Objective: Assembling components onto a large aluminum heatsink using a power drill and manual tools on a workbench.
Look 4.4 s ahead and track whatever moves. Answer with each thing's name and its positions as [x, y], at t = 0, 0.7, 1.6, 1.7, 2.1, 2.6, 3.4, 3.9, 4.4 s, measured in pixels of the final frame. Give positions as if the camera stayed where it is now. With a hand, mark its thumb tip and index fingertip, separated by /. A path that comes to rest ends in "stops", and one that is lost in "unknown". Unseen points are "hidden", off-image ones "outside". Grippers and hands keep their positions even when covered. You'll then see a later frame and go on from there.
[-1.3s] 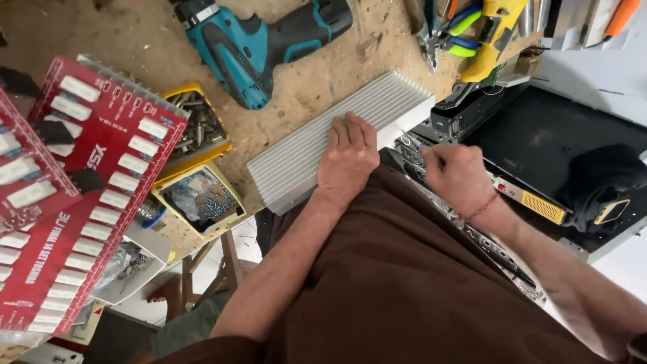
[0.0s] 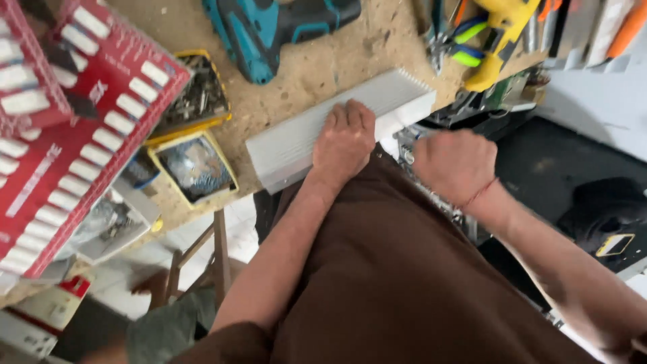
finned aluminum heatsink: [339, 129] [345, 136] [354, 137] [355, 138] [352, 137] [350, 134] [369, 130] [363, 119] [364, 124]
small blue screwdriver: hidden [425, 139] [428, 140] [424, 139] hidden hidden [392, 6] [399, 8] [399, 8]
yellow power drill: [503, 12] [503, 12] [503, 12] [503, 12] [503, 12] [503, 12] [503, 12] outside outside
left hand: [359, 124]/[356, 105] [384, 141]/[375, 107] [406, 131]/[413, 134] [408, 133]/[416, 134] [408, 133]/[415, 134] [407, 129]/[414, 132] [418, 124]/[412, 131] [351, 59]/[345, 50] [397, 138]/[372, 80]
right hand: [428, 144]/[436, 157] [428, 149]/[434, 149] [434, 149]/[440, 154] [431, 155]/[435, 156] [433, 158]/[434, 145] [446, 155]/[441, 151] [408, 21]/[404, 13] outside [533, 13]/outside

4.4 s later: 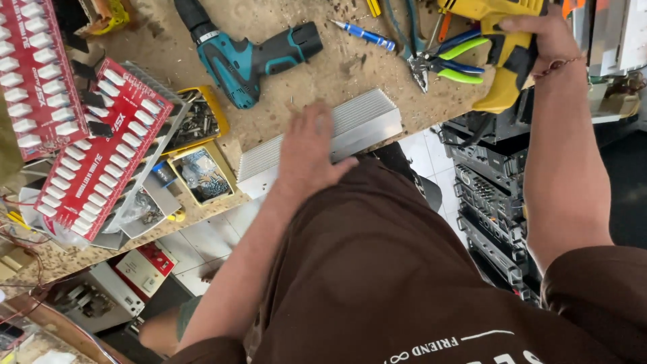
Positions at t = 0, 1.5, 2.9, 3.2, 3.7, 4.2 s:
yellow power drill: [497, 10] [467, 209] [466, 209] [459, 207] [451, 189] [445, 190]
left hand: [354, 156]/[326, 104] [358, 145]/[334, 110] stops
right hand: [500, 29]/outside [485, 298]/[530, 237] [486, 302]/[527, 242] [485, 300]/[528, 235] [497, 292]/[544, 209] [494, 293]/[535, 209]

